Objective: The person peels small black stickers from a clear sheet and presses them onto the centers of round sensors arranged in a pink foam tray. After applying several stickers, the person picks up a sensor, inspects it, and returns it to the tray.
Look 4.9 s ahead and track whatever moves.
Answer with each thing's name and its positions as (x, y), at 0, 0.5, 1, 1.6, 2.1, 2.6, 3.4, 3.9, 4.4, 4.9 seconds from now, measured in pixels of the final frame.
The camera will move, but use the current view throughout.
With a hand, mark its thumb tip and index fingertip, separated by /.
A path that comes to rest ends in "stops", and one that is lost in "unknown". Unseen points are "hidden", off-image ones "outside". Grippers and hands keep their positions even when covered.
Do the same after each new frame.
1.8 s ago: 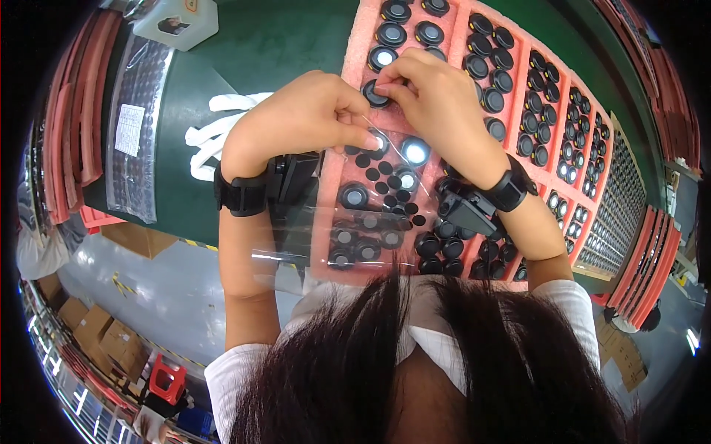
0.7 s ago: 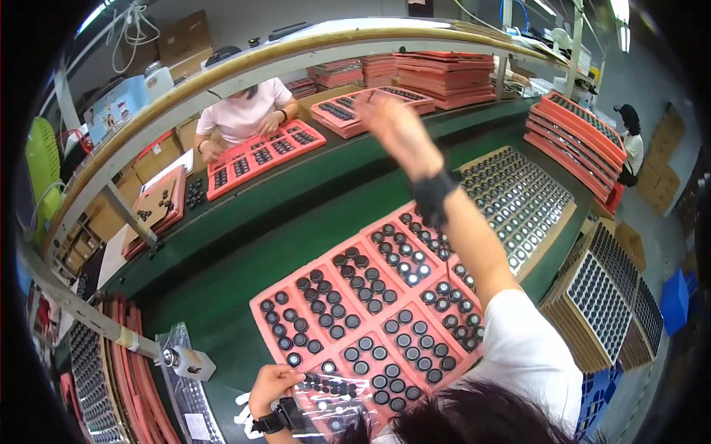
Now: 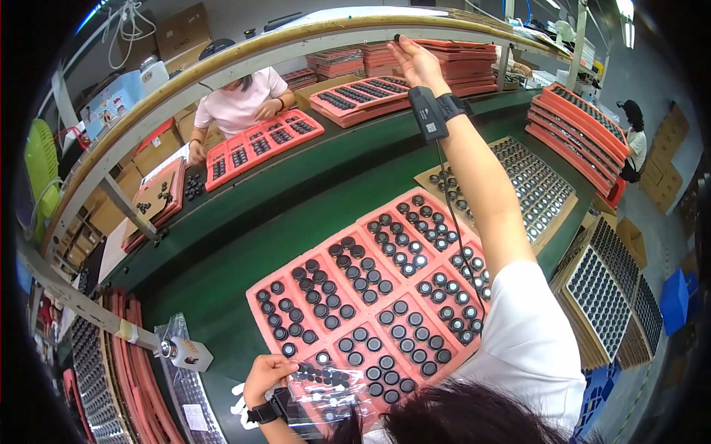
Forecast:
clear sheet of black stickers: (329, 395) (329, 396) (332, 381) (314, 352) (311, 367) (311, 366) (314, 368) (305, 366) stops
left hand: (296, 367)/(295, 370) (299, 365)/(295, 372) (291, 354)/(291, 355) (253, 340)/(259, 343) (270, 339)/(261, 333) (266, 339)/(260, 335) (266, 336)/(267, 341) (258, 338)/(258, 339) stops
right hand: (401, 39)/(399, 38) (416, 32)/(409, 32) (380, 75)/(371, 68) (282, 332)/(263, 315) (287, 335)/(276, 324) (278, 336)/(270, 327) (279, 332)/(276, 327) (276, 326)/(269, 319) (279, 326)/(271, 320) (282, 320)/(272, 315)

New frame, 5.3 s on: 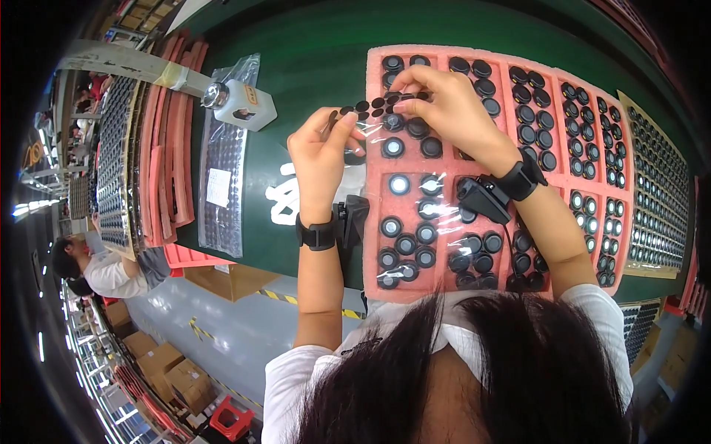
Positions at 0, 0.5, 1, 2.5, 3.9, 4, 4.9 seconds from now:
clear sheet of black stickers: (400, 180) (395, 179) (393, 181) (390, 187) (384, 183) stops
left hand: (351, 116)/(354, 115) (349, 117)/(352, 115) (345, 117)/(348, 117) (352, 119)/(353, 122) (342, 119)/(341, 127) stops
right hand: (404, 106)/(399, 90) (402, 105)/(402, 83) (404, 99)/(400, 81) (412, 106)/(396, 64) (429, 86)/(418, 37) (429, 86)/(418, 36) (428, 77)/(417, 33)

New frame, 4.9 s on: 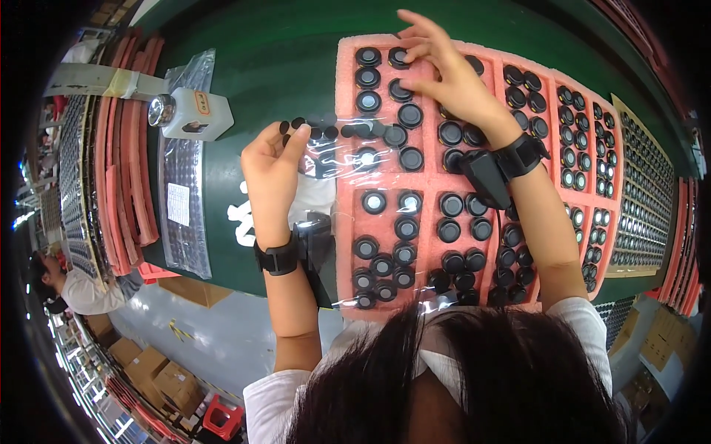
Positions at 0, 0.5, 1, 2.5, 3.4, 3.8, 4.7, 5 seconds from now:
small round black sticker: hidden (401, 8) (397, 8) (370, 54) stops
right hand: (408, 76)/(399, 24) (410, 49)/(407, 11) (410, 54)/(404, 13) (380, 52)/(380, 49) (385, 41)/(384, 20) (402, 55)/(385, 24) (342, 122)/(338, 114) (337, 120)/(319, 102)

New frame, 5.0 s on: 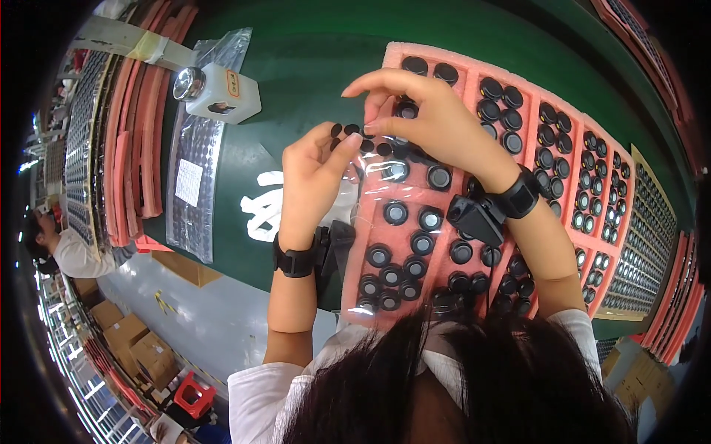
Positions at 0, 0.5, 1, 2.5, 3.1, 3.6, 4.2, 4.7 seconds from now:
clear sheet of black stickers: (378, 209) (380, 213) (389, 215) (389, 215) (391, 216) (389, 217) (356, 240) (366, 247)
small round black sticker: hidden (355, 90) hidden (409, 90) stops
small round black sticker: hidden hidden hidden (362, 134) (367, 134) (366, 135) (329, 158) (351, 169)
left hand: (356, 138)/(359, 140) (361, 140)/(365, 140) (373, 148)/(371, 154) (367, 142)/(381, 147) (368, 144)/(377, 150) (369, 145)/(380, 153) (335, 166)/(352, 175) (352, 180)/(364, 188)
right hand: (376, 128)/(361, 106) (386, 117)/(365, 58) (381, 130)/(343, 85) (420, 92)/(406, 40) (419, 111)/(414, 72) (420, 116)/(412, 80) (417, 136)/(416, 127) (414, 141)/(414, 133)

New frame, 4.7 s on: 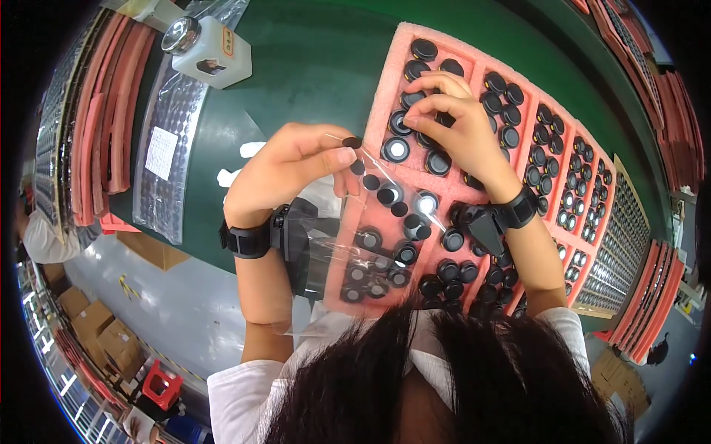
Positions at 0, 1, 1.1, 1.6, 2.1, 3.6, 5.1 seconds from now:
clear sheet of black stickers: (361, 228) (364, 232) (362, 233) (349, 253) (347, 253) (348, 248) (362, 242)
small round black sticker: (351, 142) (366, 144) (367, 149) (397, 150) stops
left hand: (352, 154)/(362, 164) (373, 160)/(379, 166) (375, 165)/(379, 169) (369, 208)/(372, 201) (373, 209)/(374, 200) (372, 204)/(369, 196) (379, 192)/(378, 187)
right hand: (413, 122)/(414, 114) (383, 149)/(378, 135) (386, 149)/(382, 139) (417, 150)/(411, 144) (411, 146)/(408, 138) (414, 138)/(410, 111) (411, 119)/(418, 61)

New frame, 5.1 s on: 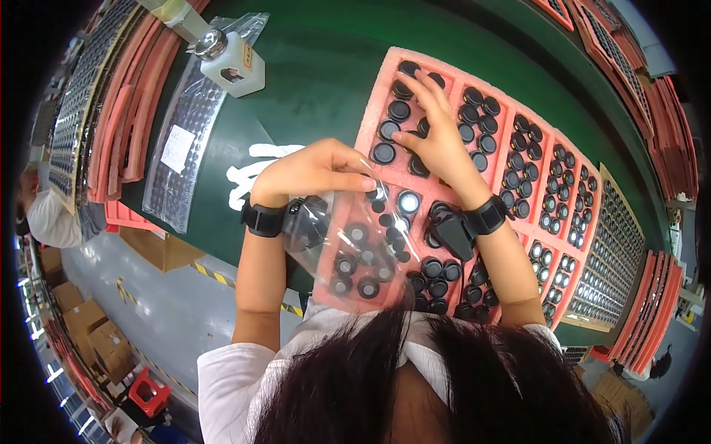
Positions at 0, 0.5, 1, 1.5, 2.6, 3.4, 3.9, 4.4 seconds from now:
clear sheet of black stickers: (351, 235) (359, 233) (373, 188) (368, 196) (404, 215) (405, 212) (394, 208) (394, 211)
small round black sticker: hidden hidden hidden hidden (380, 137) (397, 81) (391, 97) hidden
left hand: (367, 189)/(368, 187) (366, 176)/(369, 179) (355, 122)/(358, 131) (358, 114)/(361, 119) (365, 135)/(361, 137) (356, 129)/(348, 132) stops
right hand: (399, 131)/(404, 79) (425, 106)/(424, 78) (419, 109)/(410, 93) (390, 141)/(390, 111) (390, 144)/(390, 134) (405, 132)/(408, 88) (408, 134)/(398, 99) (409, 135)/(407, 115)

